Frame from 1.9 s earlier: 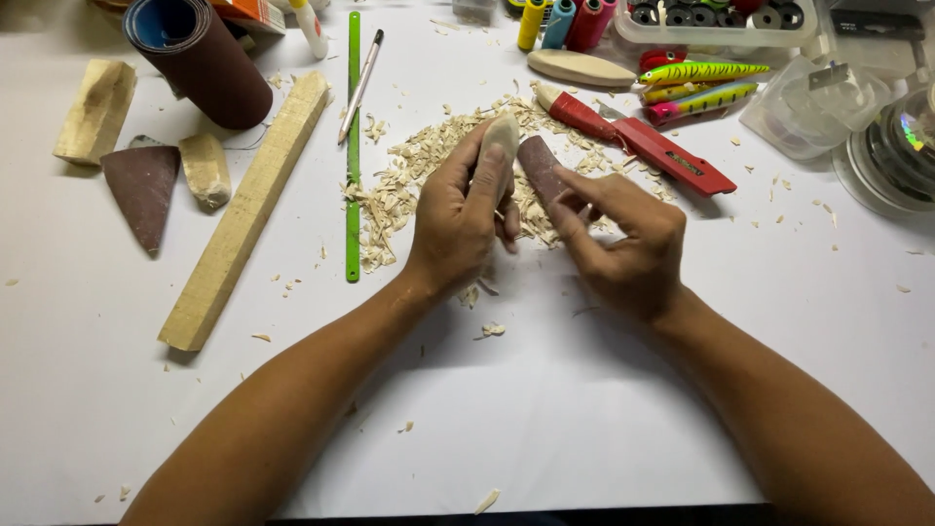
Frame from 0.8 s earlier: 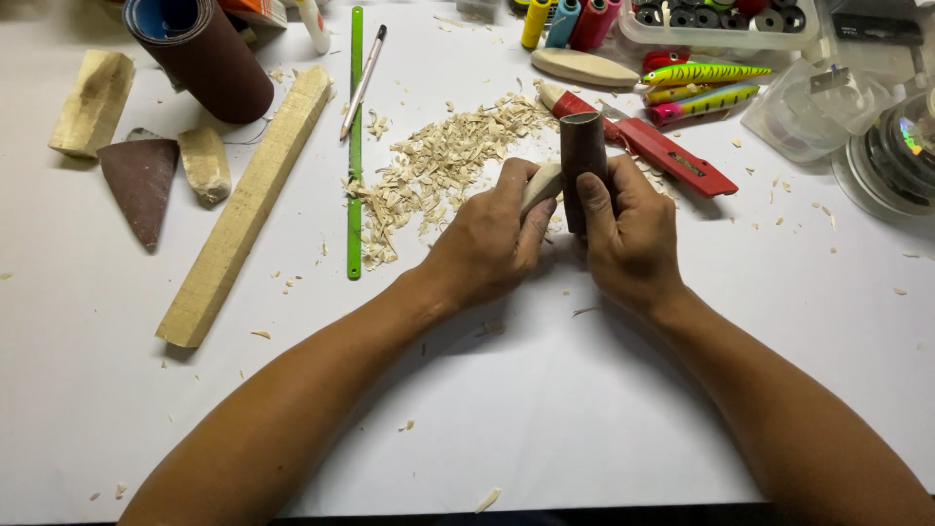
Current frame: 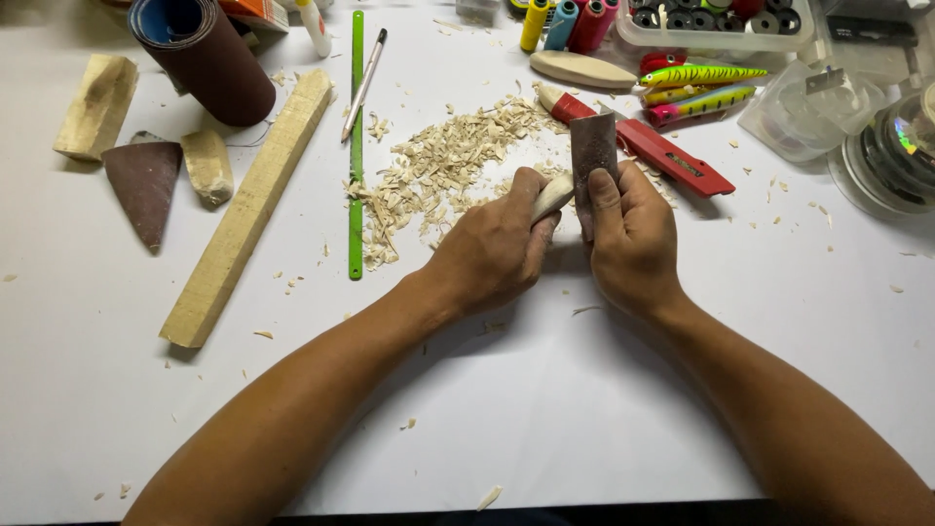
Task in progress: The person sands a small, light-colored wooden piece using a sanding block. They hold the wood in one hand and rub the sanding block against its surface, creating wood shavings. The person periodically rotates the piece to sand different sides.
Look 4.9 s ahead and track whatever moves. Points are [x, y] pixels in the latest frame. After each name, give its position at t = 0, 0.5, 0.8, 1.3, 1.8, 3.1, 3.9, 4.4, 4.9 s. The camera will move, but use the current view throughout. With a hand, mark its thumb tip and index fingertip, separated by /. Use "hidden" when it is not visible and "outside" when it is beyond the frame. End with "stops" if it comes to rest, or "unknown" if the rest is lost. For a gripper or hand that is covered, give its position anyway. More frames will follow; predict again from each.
small rolled brown sandpaper block: [595, 169] [576, 178] [578, 175] [580, 176] [577, 178] [577, 176] [584, 168] [579, 174] [572, 184]
right hand: [604, 165]/[586, 210] [595, 169]/[582, 221] [600, 170]/[585, 225] [601, 172]/[589, 226] [600, 172]/[586, 229] [598, 171]/[587, 229] [603, 161]/[590, 215] [598, 166]/[588, 225] [594, 171]/[584, 231]

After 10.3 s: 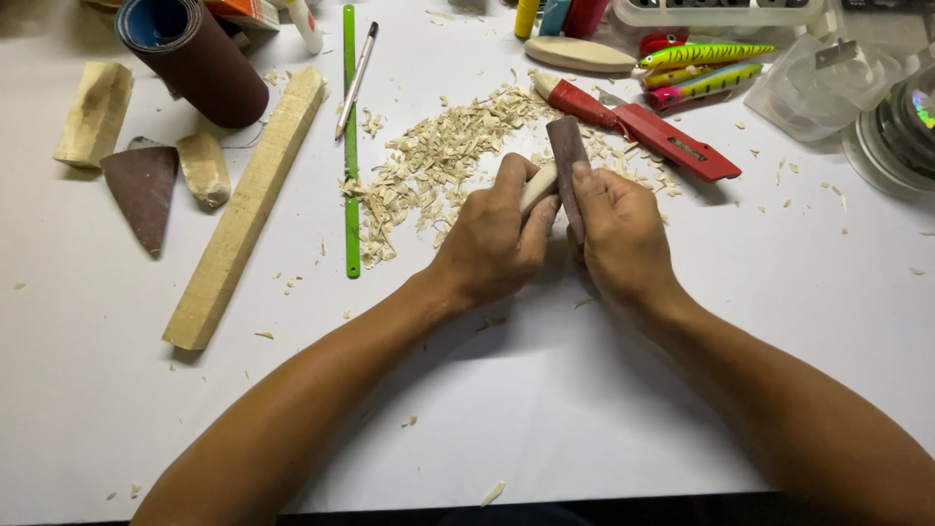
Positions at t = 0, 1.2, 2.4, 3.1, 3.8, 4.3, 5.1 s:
small pale carved wooden lure body: [536, 187] [550, 199] [541, 204] [542, 207] [531, 184] [541, 197] [577, 177]
small rolled brown sandpaper block: [570, 171] [576, 164] [551, 159] [554, 165] [535, 148] [546, 154] [522, 135]
left hand: [546, 196]/[540, 185] [559, 215]/[553, 197] [561, 210]/[562, 179] [555, 203]/[560, 196] [552, 189]/[549, 162] [559, 219]/[556, 176] [492, 176]/[533, 135]
right hand: [575, 161]/[572, 226] [584, 155]/[579, 209] [577, 181]/[543, 184] [570, 204]/[580, 191] [566, 201]/[571, 188] [574, 197]/[572, 183] [624, 181]/[614, 161]

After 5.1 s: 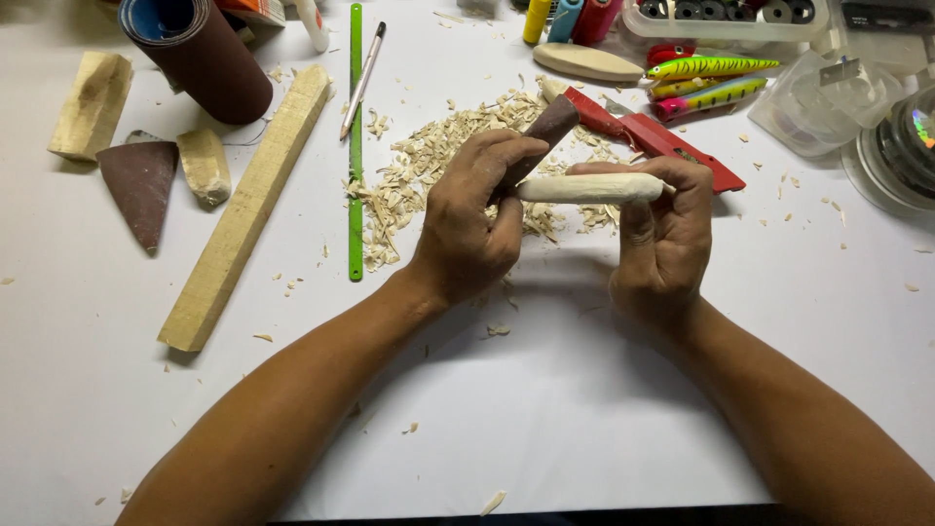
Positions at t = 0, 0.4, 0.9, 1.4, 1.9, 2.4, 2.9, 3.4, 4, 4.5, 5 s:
small pale carved wooden lure body: [590, 188] [591, 187] [585, 225] [583, 222] [571, 192] [568, 185] [566, 194] [564, 188] [572, 206] [570, 211] [579, 205]
small rolled brown sandpaper block: [535, 143] [540, 160] [541, 163] [551, 178] [528, 157] [542, 151] [536, 142] [537, 127] [551, 150] [546, 150] [555, 157]
left hand: [502, 183]/[547, 144] [536, 187]/[554, 149] [541, 192]/[555, 153] [570, 213]/[559, 181] [527, 178]/[536, 131] [529, 176]/[550, 141] [520, 199]/[541, 143] [520, 192]/[537, 138] [541, 210]/[558, 171] [533, 208]/[552, 175] [543, 213]/[567, 184]
right hand: [639, 194]/[628, 173] [623, 189]/[627, 159] [581, 186]/[570, 164] [594, 183]/[580, 196] [582, 189]/[569, 190] [589, 183]/[565, 181] [586, 189]/[559, 158] [575, 195]/[553, 144] [577, 200]/[556, 156] [578, 202]/[554, 161] [583, 200]/[563, 157]

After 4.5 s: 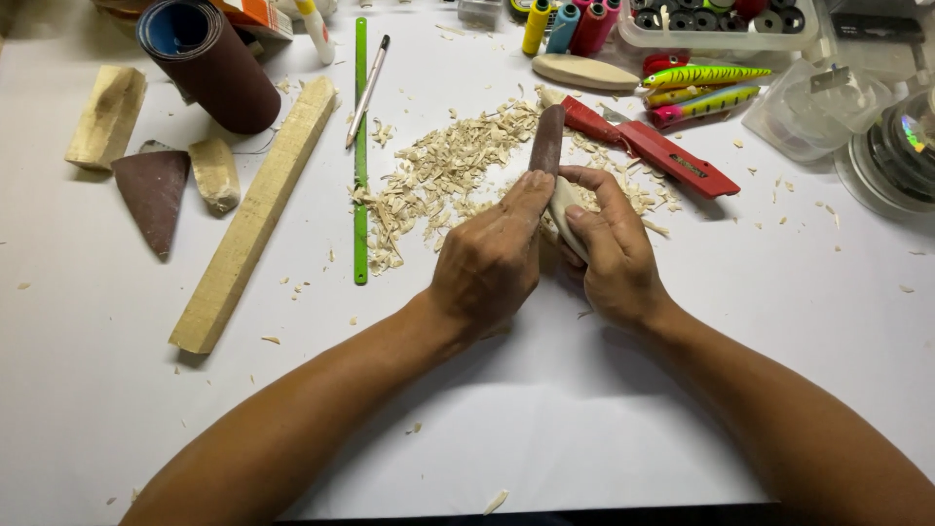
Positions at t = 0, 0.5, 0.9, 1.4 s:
small pale carved wooden lure body: [568, 215] [578, 209] [561, 201] [577, 196]
left hand: [533, 212]/[550, 180] [543, 216]/[565, 188] [528, 199]/[531, 140] [535, 209]/[543, 138]

